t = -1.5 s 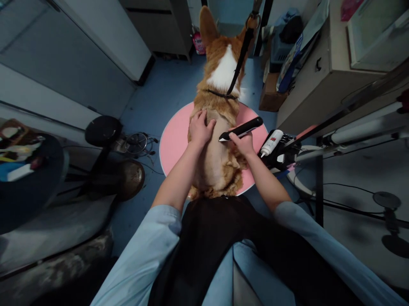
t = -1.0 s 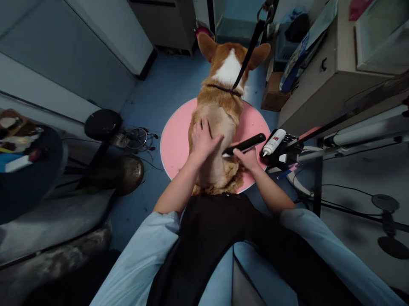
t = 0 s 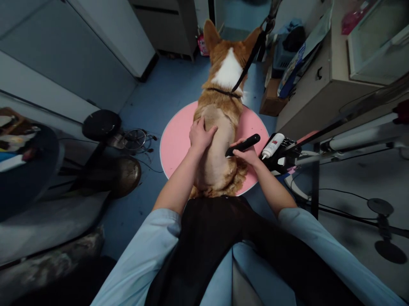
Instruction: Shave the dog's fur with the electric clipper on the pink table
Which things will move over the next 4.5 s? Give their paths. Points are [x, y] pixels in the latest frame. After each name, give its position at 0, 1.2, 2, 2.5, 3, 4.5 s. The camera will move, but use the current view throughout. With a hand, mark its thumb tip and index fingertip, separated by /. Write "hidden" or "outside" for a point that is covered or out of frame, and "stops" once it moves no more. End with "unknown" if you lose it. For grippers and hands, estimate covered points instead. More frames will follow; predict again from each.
black and white electric clipper: [243, 144] [242, 148] [239, 164] [236, 175] [238, 175] [223, 198]
left hand: [215, 127]/[204, 117] [213, 124]/[203, 116] [213, 123]/[203, 115] [215, 127]/[205, 116] [223, 150]/[218, 133] [224, 145]/[223, 131]
right hand: [232, 150]/[237, 144] [231, 154]/[235, 148] [228, 168]/[231, 163] [225, 180]/[228, 174] [224, 174]/[231, 171] [214, 191]/[222, 189]

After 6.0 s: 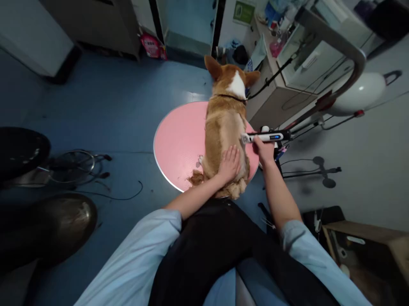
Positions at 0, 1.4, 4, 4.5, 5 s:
black and white electric clipper: [263, 137] [221, 109] hidden [239, 122] [227, 88]
right hand: [253, 135]/[256, 137] [214, 120]/[220, 116] unknown

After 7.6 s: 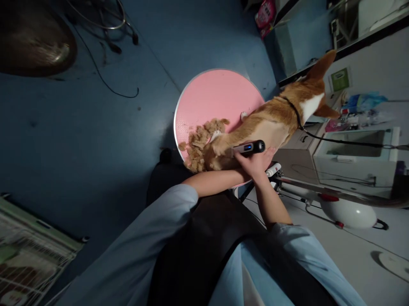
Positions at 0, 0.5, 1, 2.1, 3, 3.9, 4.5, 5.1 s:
black and white electric clipper: [248, 148] [229, 157] [239, 163] [221, 169] [230, 175] [229, 185] [216, 185] [221, 184]
right hand: [232, 151]/[240, 145] [220, 164]/[223, 154] [228, 167]/[230, 156] [213, 165]/[222, 162] [221, 171]/[229, 166] [219, 178]/[227, 177] [210, 177]/[217, 175] [213, 178]/[221, 176]

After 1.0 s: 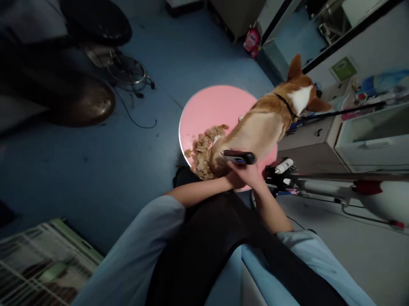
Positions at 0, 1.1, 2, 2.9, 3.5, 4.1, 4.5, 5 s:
black and white electric clipper: [238, 157] [225, 168] [235, 173] [235, 184] [223, 185] [229, 184] [219, 188] [219, 185]
left hand: [256, 168]/[255, 171] [257, 157]/[268, 147] [249, 161]/[260, 148] [241, 167]/[253, 147] [244, 162]/[251, 145] [244, 159]/[250, 144] stops
right hand: [228, 162]/[229, 152] [217, 165]/[225, 162] [225, 169]/[233, 165] [224, 177]/[233, 177] [216, 178]/[223, 176] [220, 179]/[227, 177] [212, 183]/[218, 179] [211, 180]/[218, 177]

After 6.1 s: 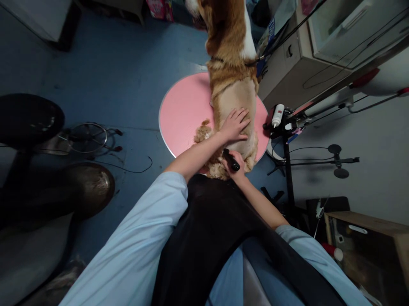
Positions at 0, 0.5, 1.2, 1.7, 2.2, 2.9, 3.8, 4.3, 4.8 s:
black and white electric clipper: [231, 160] [231, 162] [257, 47] [236, 50] [223, 63] [216, 74] [216, 93] [216, 112] [223, 98]
right hand: [222, 161]/[227, 155] [224, 164]/[227, 160] [242, 57]/[247, 55] [227, 61]/[235, 59] [213, 68]/[223, 65] [209, 81]/[215, 76] [212, 103]/[214, 97] [214, 123]/[216, 114] [217, 107]/[222, 102]

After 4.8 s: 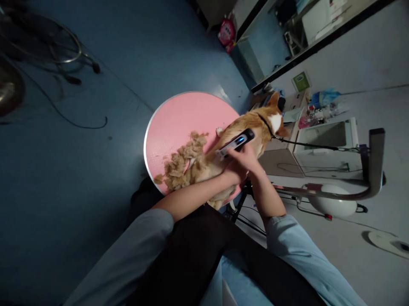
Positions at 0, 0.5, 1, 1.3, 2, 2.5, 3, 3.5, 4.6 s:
black and white electric clipper: [236, 144] [277, 128] [281, 130] [272, 135] [279, 138] [273, 140] [278, 159] [276, 140] [266, 139]
left hand: [256, 163]/[254, 156] [237, 171]/[242, 155] [227, 167]/[234, 152] [235, 161]/[235, 151] [235, 152]/[234, 135] [231, 150]/[230, 133] [232, 134]/[227, 125] [232, 155]/[228, 129] [224, 160]/[223, 132]
right hand: [227, 146]/[232, 144] [271, 128]/[271, 125] [274, 129]/[276, 127] [265, 135]/[267, 135] [274, 139]/[275, 135] [271, 142]/[269, 134] [279, 163]/[273, 153] [272, 137]/[271, 138] [261, 137]/[259, 138]

